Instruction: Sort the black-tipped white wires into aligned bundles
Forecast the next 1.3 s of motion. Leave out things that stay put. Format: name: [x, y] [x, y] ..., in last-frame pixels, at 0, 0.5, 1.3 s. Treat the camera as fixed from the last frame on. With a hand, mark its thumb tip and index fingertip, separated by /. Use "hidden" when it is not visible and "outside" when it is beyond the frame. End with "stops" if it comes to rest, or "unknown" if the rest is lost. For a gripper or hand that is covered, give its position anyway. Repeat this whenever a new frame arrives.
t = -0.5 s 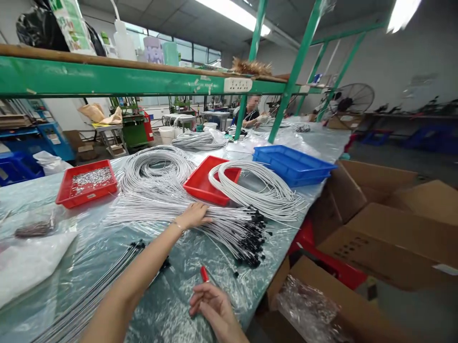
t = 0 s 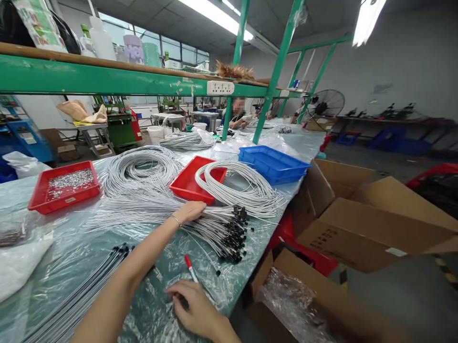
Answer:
left hand: [206, 212]/[204, 211] [202, 223]/[202, 213] [184, 212]/[190, 210]
right hand: [177, 301]/[164, 296] [207, 219]/[208, 210] [205, 220]/[205, 220]

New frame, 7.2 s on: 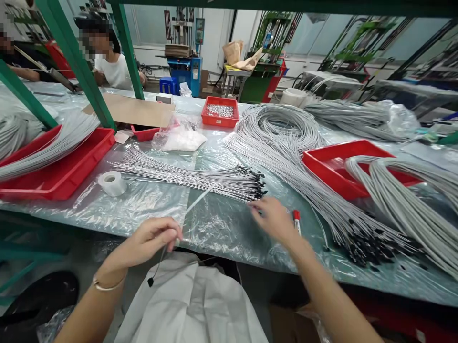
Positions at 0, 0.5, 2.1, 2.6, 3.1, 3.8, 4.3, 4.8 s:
single black-tipped white wire: [188, 211] [146, 169] [246, 218] [334, 258] [231, 184] hidden hidden hidden
left hand: [176, 232]/[180, 242] [125, 229]/[132, 236] [232, 221]/[237, 233] [287, 299]/[294, 248] [169, 162]/[166, 163] [233, 200]/[231, 184] [258, 225]/[253, 217] [249, 227]/[243, 218]
right hand: [243, 209]/[240, 206] [228, 189]/[227, 184] [302, 244]/[272, 225] [457, 203]/outside [328, 208]/[330, 195] [276, 231]/[266, 219] [283, 255]/[276, 238] [263, 252]/[255, 244]

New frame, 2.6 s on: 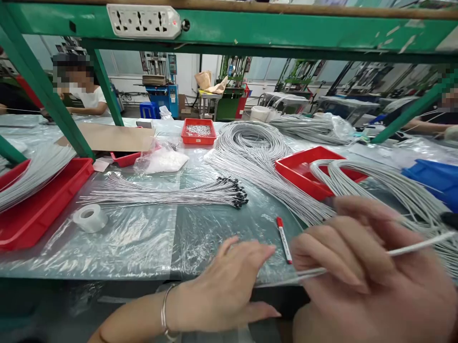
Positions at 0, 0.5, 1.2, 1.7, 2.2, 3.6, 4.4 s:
single black-tipped white wire: [304, 276] [213, 208] hidden hidden hidden hidden hidden
small aligned bundle of white wires: hidden hidden hidden hidden hidden [235, 277] [222, 276]
left hand: [278, 327]/[277, 267] [150, 194]/[148, 195] [221, 219]/[216, 202] [247, 243]/[241, 234] [238, 246]/[232, 237] [251, 249]/[245, 238] [253, 225]/[246, 226]
right hand: [370, 215]/[372, 227] [300, 218]/[299, 206] [264, 247]/[254, 234] [274, 272]/[265, 253] [255, 273]/[246, 264] [294, 290]/[276, 289] [276, 282]/[268, 275]

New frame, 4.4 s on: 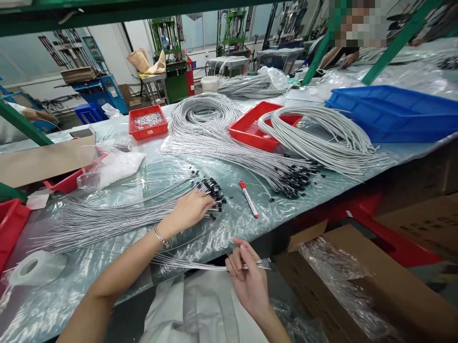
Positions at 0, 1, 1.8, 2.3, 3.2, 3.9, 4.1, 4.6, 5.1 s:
small aligned bundle of white wires: [197, 265] [192, 260] [190, 268] [183, 270] [191, 269] [185, 266] [185, 270] [188, 266] [187, 270]
left hand: [214, 204]/[211, 205] [227, 215]/[221, 208] [203, 223]/[199, 224] [222, 240]/[218, 243] [215, 239]/[214, 239] [202, 206]/[202, 208] [214, 228]/[213, 231] [201, 217]/[196, 216] [198, 218]/[194, 220]
right hand: [243, 246]/[236, 244] [244, 245]/[228, 241] [238, 244]/[232, 255] [232, 242]/[220, 233] [226, 246]/[219, 233] [240, 245]/[233, 257] [230, 243]/[222, 232] [242, 241]/[235, 257] [238, 244]/[234, 261]

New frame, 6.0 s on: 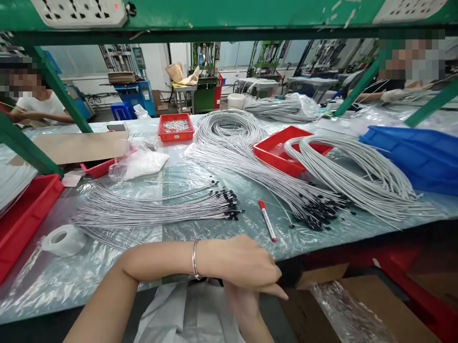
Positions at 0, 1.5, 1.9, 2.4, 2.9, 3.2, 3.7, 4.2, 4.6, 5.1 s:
small aligned bundle of white wires: [122, 248] hidden hidden hidden [180, 257] [179, 252] [191, 251] stops
left hand: [295, 304]/[270, 277] outside unknown

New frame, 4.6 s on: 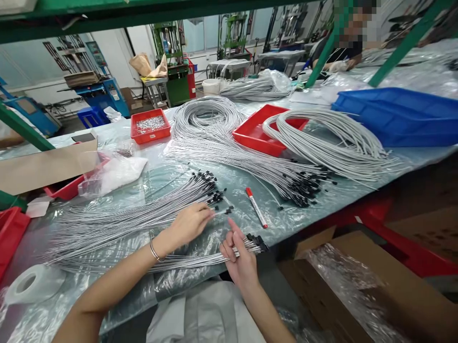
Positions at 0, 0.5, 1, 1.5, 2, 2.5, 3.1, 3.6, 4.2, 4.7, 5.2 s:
small aligned bundle of white wires: [182, 263] [181, 264] [186, 262] [186, 264] [186, 261] [185, 265] [184, 263] [181, 266] [181, 264] [183, 267] [184, 272]
left hand: [212, 215]/[214, 215] [207, 205]/[205, 208] [230, 236]/[223, 240] [226, 233]/[227, 237] [209, 202]/[204, 201] [228, 241]/[222, 243] [205, 201]/[203, 204] [209, 204]/[206, 210] [219, 225]/[215, 222] [204, 198]/[200, 201] [226, 242]/[223, 244]
right hand: [236, 233]/[230, 223] [236, 233]/[230, 224] [237, 234]/[230, 229] [241, 237]/[230, 238] [242, 236]/[237, 246] [237, 234]/[227, 229] [241, 236]/[236, 250] [238, 237]/[233, 246] [244, 240]/[231, 248] [239, 238]/[231, 248] [238, 237]/[225, 232]

